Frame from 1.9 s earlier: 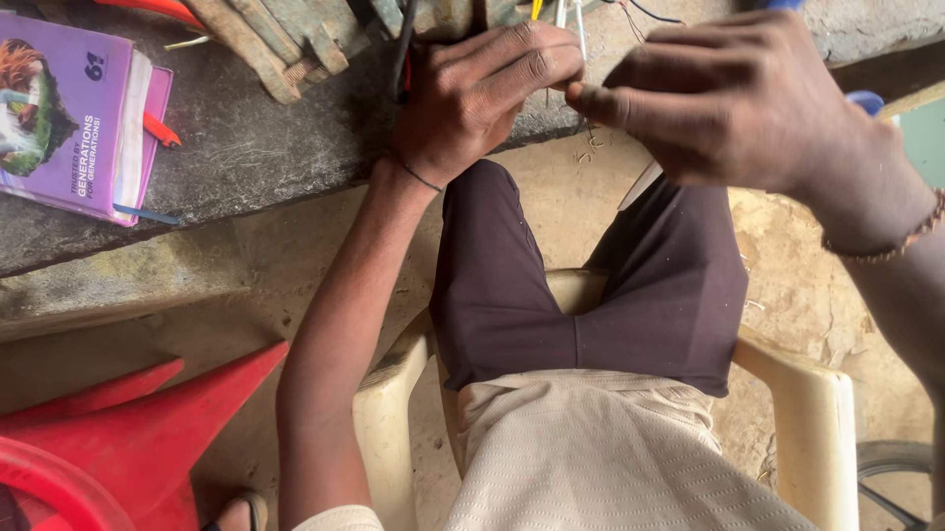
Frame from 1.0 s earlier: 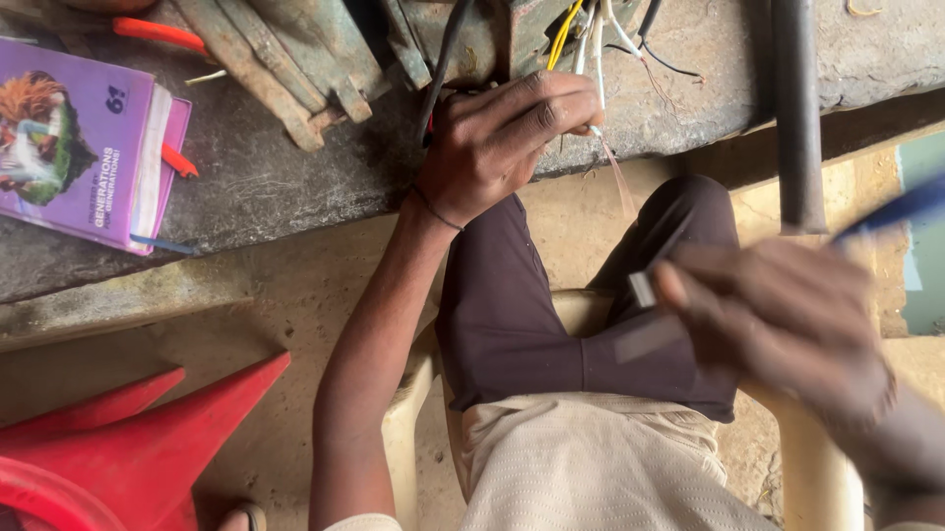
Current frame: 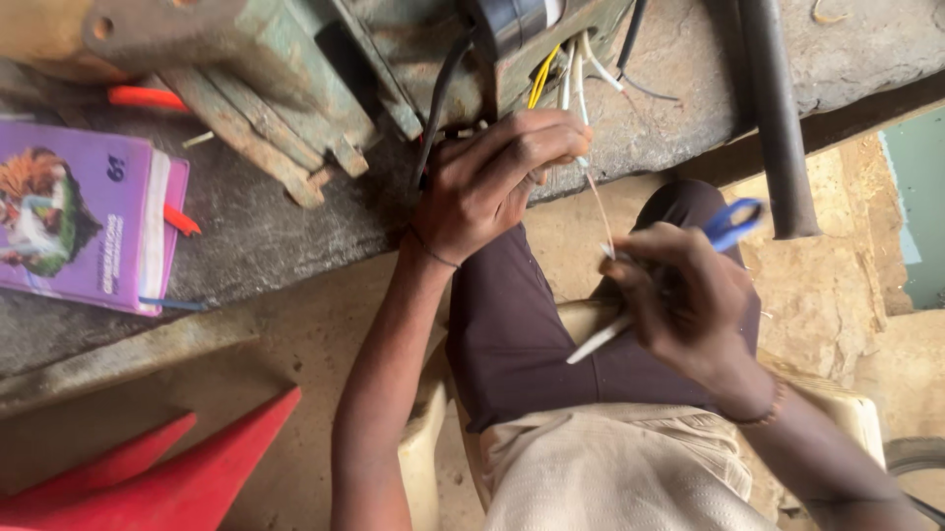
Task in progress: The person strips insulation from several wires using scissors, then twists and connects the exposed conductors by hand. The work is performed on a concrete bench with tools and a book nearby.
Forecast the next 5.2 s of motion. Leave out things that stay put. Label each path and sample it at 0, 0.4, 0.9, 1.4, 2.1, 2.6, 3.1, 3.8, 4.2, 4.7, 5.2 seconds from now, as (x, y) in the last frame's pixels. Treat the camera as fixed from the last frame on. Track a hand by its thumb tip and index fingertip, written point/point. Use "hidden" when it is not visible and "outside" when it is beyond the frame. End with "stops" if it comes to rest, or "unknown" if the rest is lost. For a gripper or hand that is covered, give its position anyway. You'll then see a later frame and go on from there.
blue-handled scissors: (667, 276) (654, 247) (644, 231) (694, 282) (657, 283) (627, 228) (691, 271) (813, 232) (783, 94) (781, 281) (710, 219)
white wire with long bare end: (580, 162) (573, 162) (570, 167) (576, 169) (575, 161) (572, 159) (581, 160) (588, 156) (580, 144) (573, 97) (572, 96)
left hand: (568, 153)/(581, 136) (557, 149)/(574, 139) (550, 153)/(569, 139) (556, 148)/(576, 138) (550, 148)/(570, 136) (547, 146)/(567, 130) (560, 144)/(580, 131) (565, 143)/(583, 137) (561, 135)/(593, 117) (568, 121)/(559, 88) (577, 128)/(570, 103)
right hand: (621, 261)/(631, 243) (616, 216)/(613, 201) (577, 203)/(592, 172) (646, 295)/(641, 274) (620, 270)/(657, 254) (582, 200)/(604, 177) (618, 262)/(631, 243) (704, 212)/(714, 204) (606, 171)/(609, 169) (729, 273)/(737, 249) (632, 199)/(626, 170)

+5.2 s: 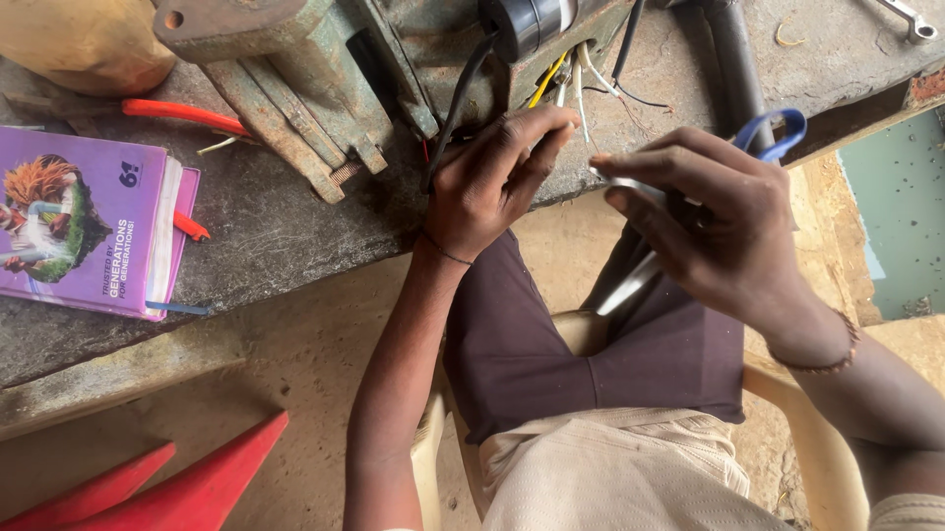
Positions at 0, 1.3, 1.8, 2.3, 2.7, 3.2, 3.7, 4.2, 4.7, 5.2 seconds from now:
blue-handled scissors: (691, 214) hidden hidden outside outside stops
white wire with long bare end: (563, 109) (567, 138) (562, 137) (587, 159) stops
left hand: (565, 140)/(560, 115) (549, 180)/(563, 175) (527, 175)/(537, 181) (495, 163)/(477, 132) (492, 137)/(504, 122) (492, 141)/(508, 150) (521, 158)/(493, 129) (527, 135)/(514, 117) (572, 203)/(584, 208) (521, 116)/(510, 109)

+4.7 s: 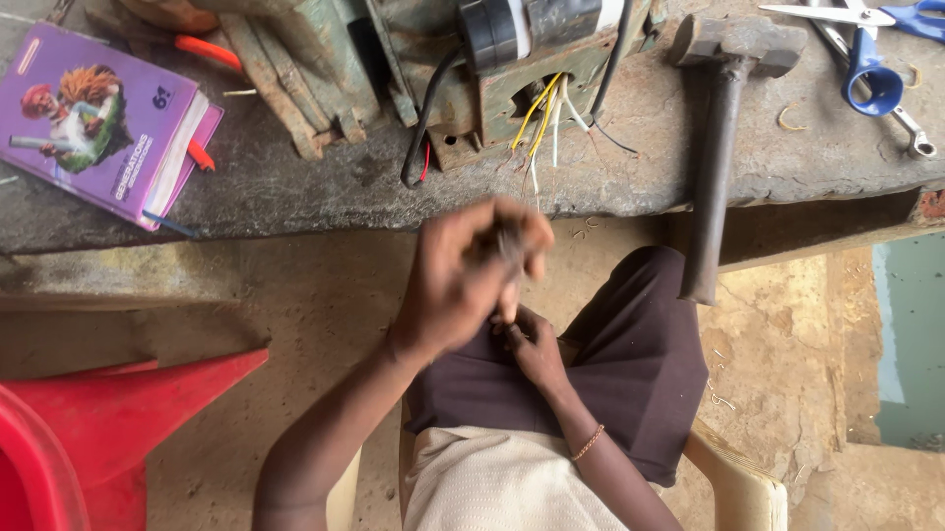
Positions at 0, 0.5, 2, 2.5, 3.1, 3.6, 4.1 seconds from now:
white wire with short bare end: (576, 114) (576, 114) (576, 114) (576, 160) stops
left hand: (526, 228)/(542, 238) (505, 141)/(495, 132) (518, 179)/(561, 164) (547, 143)/(577, 132) (539, 137)/(573, 134) (541, 142)/(571, 134) (532, 136)/(570, 134)
right hand: (492, 304)/(475, 294) (493, 303)/(472, 299) (607, 191)/(616, 186) (598, 179)/(604, 171) (570, 181)/(596, 166) (599, 180)/(566, 204) (576, 189)/(591, 169)

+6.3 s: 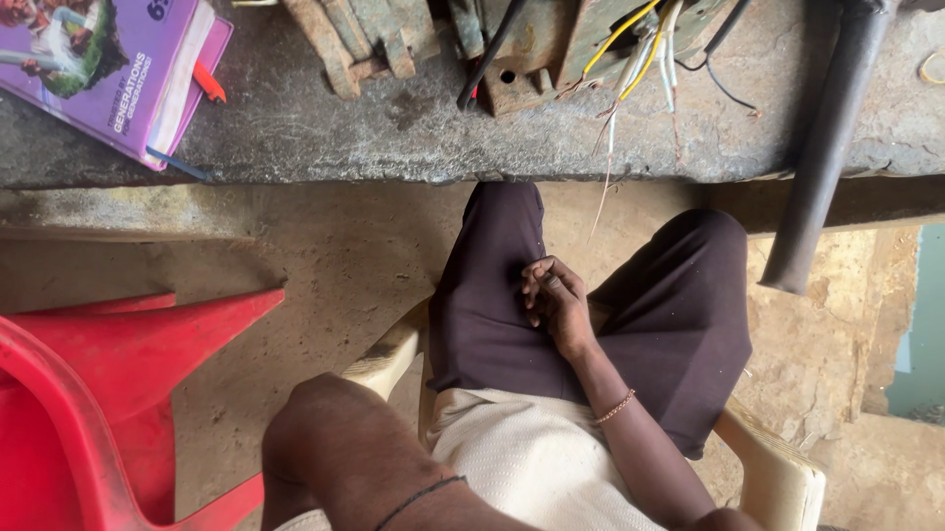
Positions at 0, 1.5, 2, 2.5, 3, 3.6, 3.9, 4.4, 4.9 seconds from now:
white wire with long bare end: (610, 140) (610, 140) (610, 140) (617, 151) (616, 149) (559, 107) (605, 104) (656, 70) (675, 65)
left hand: outside (548, 136)/(545, 111) (549, 137)/(554, 107) (584, 208)/(558, 161) (599, 205)/(578, 188) (500, 148)/(501, 132) (536, 169)/(523, 150) (616, 106)/(619, 74) (649, 86)/(649, 43)
right hand: (530, 252)/(517, 259) (531, 252)/(520, 260) (529, 252)/(518, 258) (530, 255)/(519, 261) (526, 253)/(519, 258) (623, 246)/(622, 240) (623, 122)/(631, 94) (670, 68)/(687, 51) (646, 60)/(673, 47)

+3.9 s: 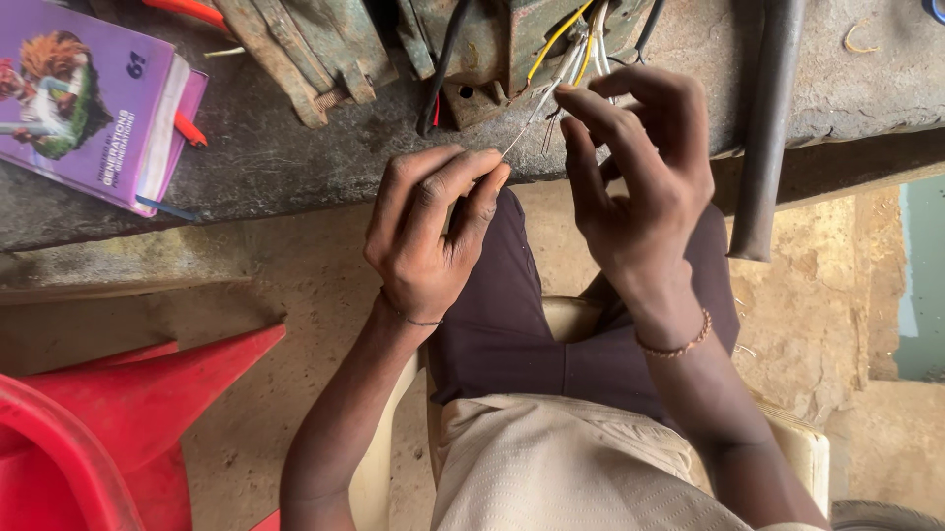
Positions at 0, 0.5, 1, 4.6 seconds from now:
white wire with long bare end: (543, 100) (577, 63) (588, 57) hidden
left hand: (500, 171)/(483, 154) (560, 103)/(557, 74) (585, 81)/(576, 43) unknown
right hand: (575, 118)/(575, 91) (603, 63)/(616, 47) (582, 59)/(605, 44) (880, 17)/outside

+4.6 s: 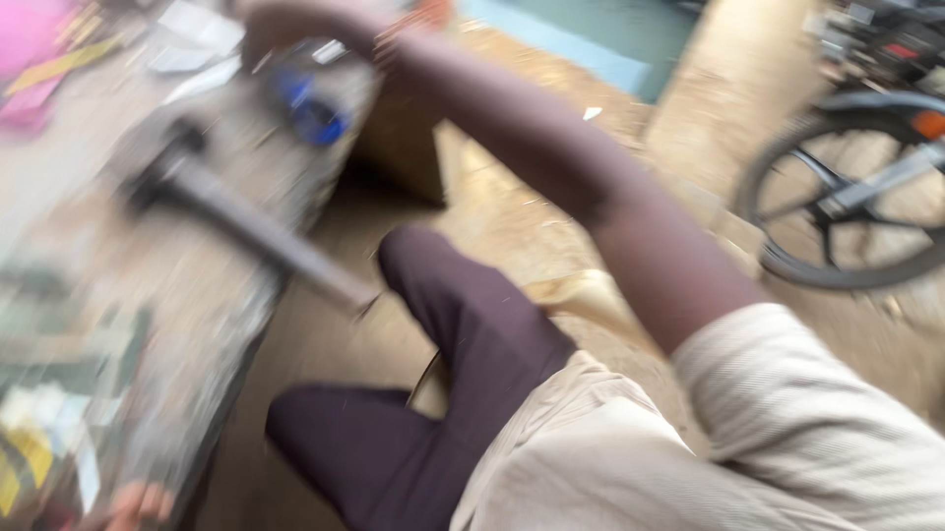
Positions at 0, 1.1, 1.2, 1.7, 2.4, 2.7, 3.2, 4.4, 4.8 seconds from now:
blue-handled scissors: (303, 91) (427, 331) (381, 424) (240, 432) (332, 399) (257, 378) (316, 389) (281, 441) (237, 414)
right hand: (238, 112)/(243, 67) (346, 346)/(315, 280) (335, 415)/(293, 363) (171, 445)/(157, 376) (278, 422)/(249, 419) (202, 427)/(171, 413) (262, 450)/(237, 459) (210, 450)/(197, 406) (149, 443)/(132, 434)

